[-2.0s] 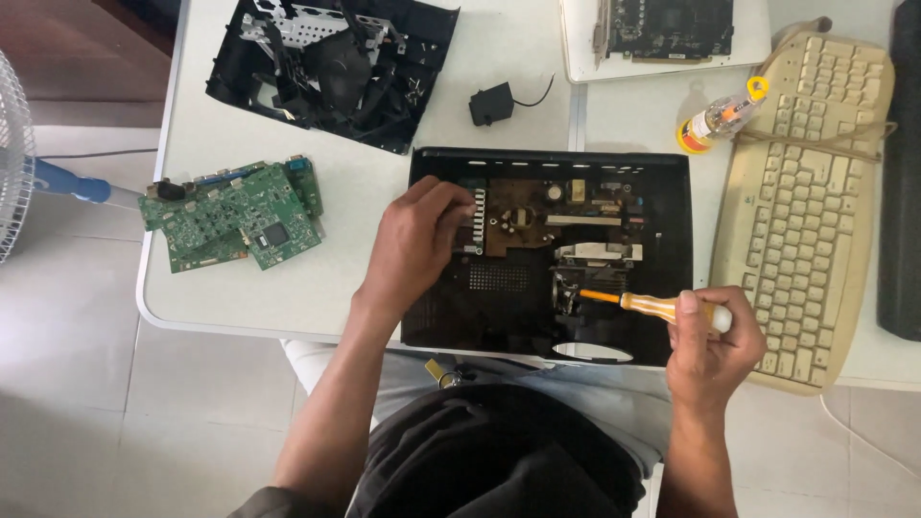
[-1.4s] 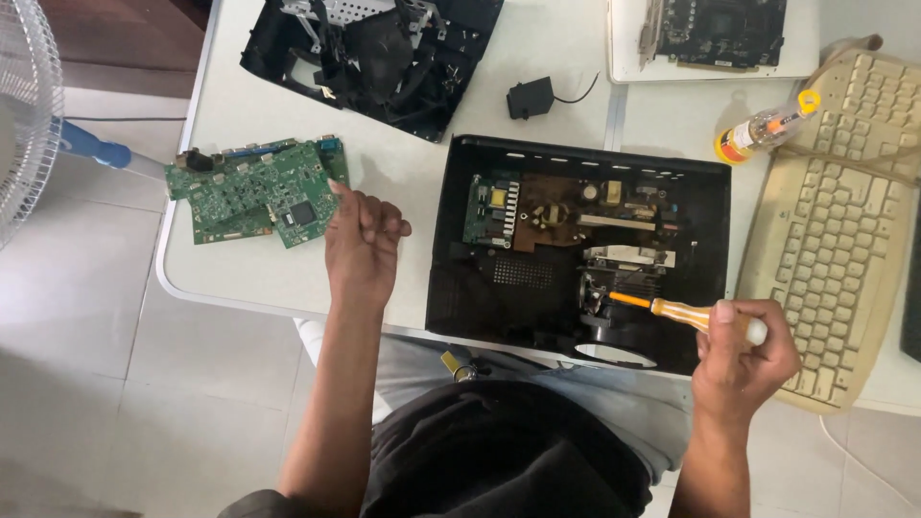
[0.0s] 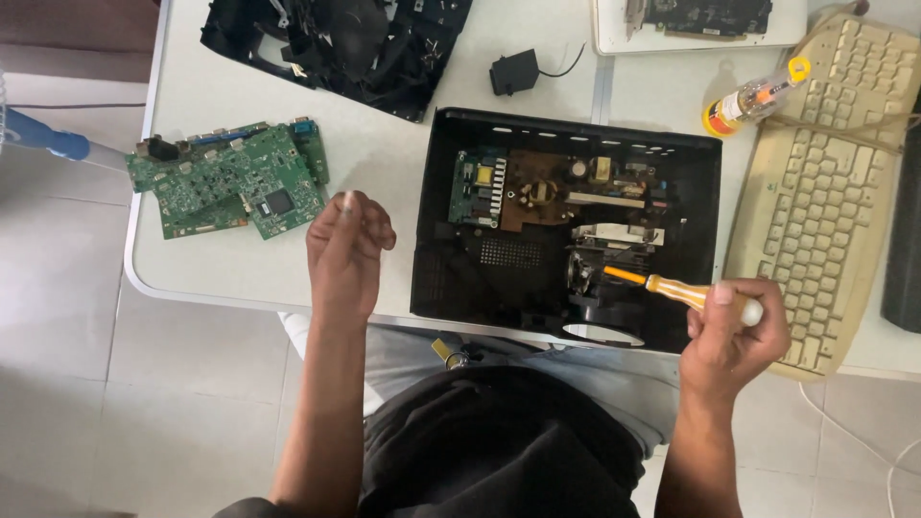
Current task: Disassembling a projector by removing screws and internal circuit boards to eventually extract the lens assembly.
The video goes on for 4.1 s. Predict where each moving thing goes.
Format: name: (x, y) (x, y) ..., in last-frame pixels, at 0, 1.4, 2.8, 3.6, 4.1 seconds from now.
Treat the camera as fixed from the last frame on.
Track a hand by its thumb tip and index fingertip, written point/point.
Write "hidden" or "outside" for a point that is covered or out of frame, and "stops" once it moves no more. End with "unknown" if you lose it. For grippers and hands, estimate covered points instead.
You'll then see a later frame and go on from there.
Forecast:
orange and white screwdriver: (673, 289) (759, 274) (763, 291) (786, 306) (815, 316)
black plastic lamp housing: (350, 32) (350, 32) (350, 32) (358, 0) (490, 166)
left hand: (354, 203)/(369, 214) (350, 219)/(322, 202) (331, 53)/(259, 22) (286, 16)/outside (390, 144)/(407, 121)
right hand: (725, 288)/(721, 299) (738, 312)/(732, 290) (730, 324)/(734, 308) (746, 336)/(756, 322) (765, 344)/(794, 333)

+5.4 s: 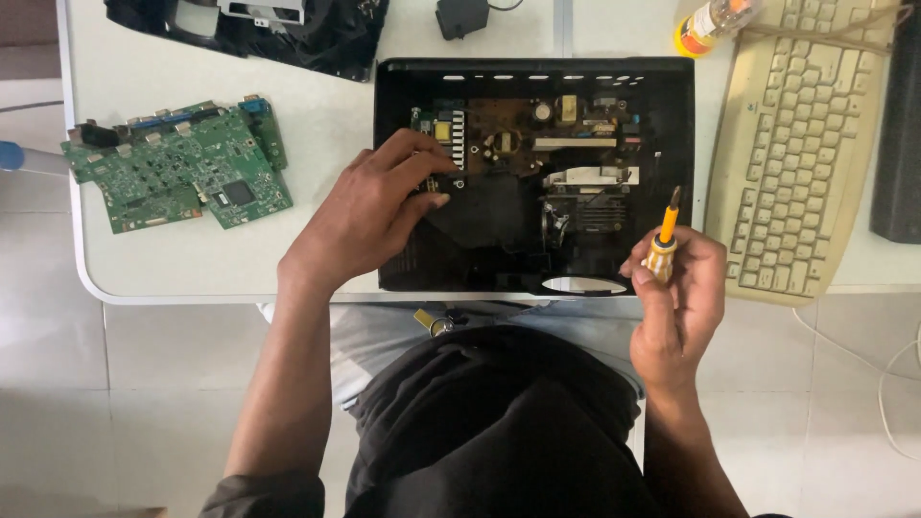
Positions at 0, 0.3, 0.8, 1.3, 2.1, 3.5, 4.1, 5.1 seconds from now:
orange and white screwdriver: (662, 252) (660, 252) (682, 260) (581, 312) (591, 259) (562, 254) (567, 262) (599, 244)
black plastic lamp housing: (482, 213) (484, 212) (465, 149) (440, 138) (464, 189) (471, 217) (465, 223) (458, 205)
left hand: (437, 198)/(452, 168) (437, 206)/(450, 177) (400, 167)/(398, 137) (452, 224)/(429, 214) (380, 230)/(372, 221) (406, 191)/(403, 180) (423, 183)/(404, 140) (384, 201)/(357, 172)
right hand: (643, 276)/(663, 235) (642, 274)/(659, 237) (632, 269)/(658, 242) (507, 287)/(539, 237) (541, 255)/(539, 219) (539, 269)/(531, 231) (534, 277)/(533, 243) (547, 254)/(548, 216)

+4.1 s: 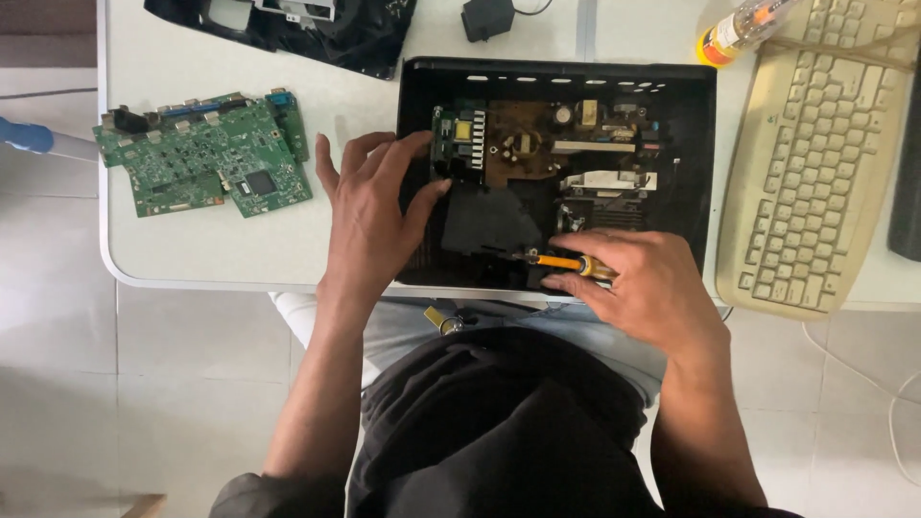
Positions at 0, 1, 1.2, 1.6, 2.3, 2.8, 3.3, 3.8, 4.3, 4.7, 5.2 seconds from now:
orange and white screwdriver: (590, 266) (625, 249) (650, 240) (652, 249) (722, 246) (641, 288) (654, 248) (635, 253) (583, 272) (591, 273) (622, 273)
black plastic lamp housing: (489, 223) (486, 205) (483, 181) (513, 170) (494, 138) (518, 215) (509, 211) (499, 221) stops
left hand: (450, 182)/(434, 138) (416, 198)/(392, 168) (422, 234)/(405, 205) (551, 284)/(525, 242) (390, 195)/(395, 191) (443, 163)/(445, 164) (453, 137)/(464, 118) (425, 183)/(460, 135) (438, 174)/(459, 137) (437, 186)/(459, 149) (436, 192)/(462, 155)
right hand: (556, 280)/(556, 246) (571, 257)/(574, 219) (590, 243)/(596, 209) (568, 243)/(589, 213) (647, 200)/(736, 135) (600, 261)/(616, 238) (618, 242)/(622, 233) (603, 243)/(613, 233) (557, 266)/(575, 239) (552, 270)/(567, 238) (575, 264)/(581, 239)

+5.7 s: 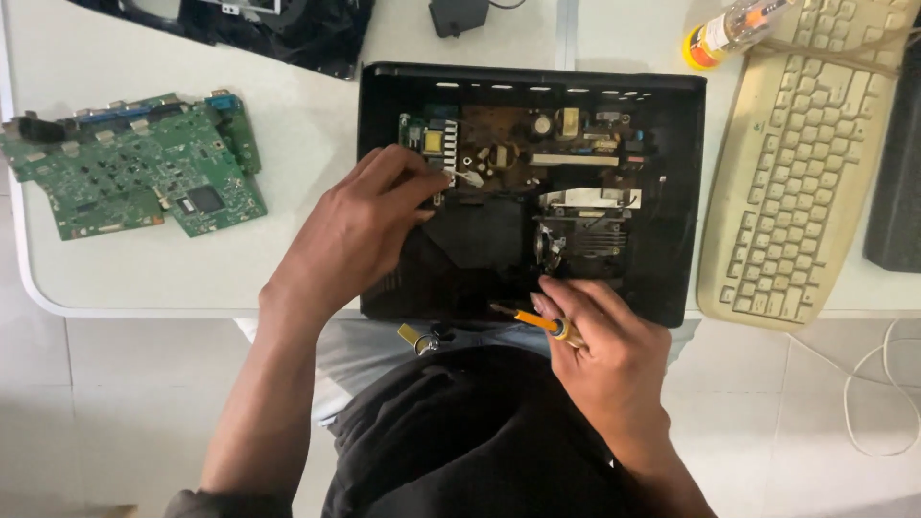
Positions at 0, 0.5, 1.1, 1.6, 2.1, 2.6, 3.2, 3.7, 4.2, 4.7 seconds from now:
orange and white screwdriver: (564, 329) (558, 342) (643, 319) (688, 339) (697, 341) (688, 348) (603, 352) (566, 329) (567, 316) (574, 313)
black plastic lamp housing: (478, 242) (487, 238) (491, 230) (491, 228) (485, 232) (483, 231) (496, 230) (471, 245) (458, 252) (461, 252)
left hand: (414, 215)/(444, 187) (432, 212)/(453, 178) (439, 197)/(469, 175) (509, 267)/(517, 249) (493, 288)/(501, 286) (490, 291)/(507, 287) (454, 235)/(443, 197) (422, 213)/(424, 180) (419, 213)/(412, 182) (427, 219)/(419, 190)
right hand: (549, 304)/(548, 281) (556, 309)/(551, 286) (596, 302)/(606, 266) (640, 291)/(653, 284) (643, 293)/(655, 282) (641, 300)/(651, 292) (565, 315)/(582, 287) (553, 313)/(547, 285) (545, 313)/(541, 287) (552, 311)/(550, 286)

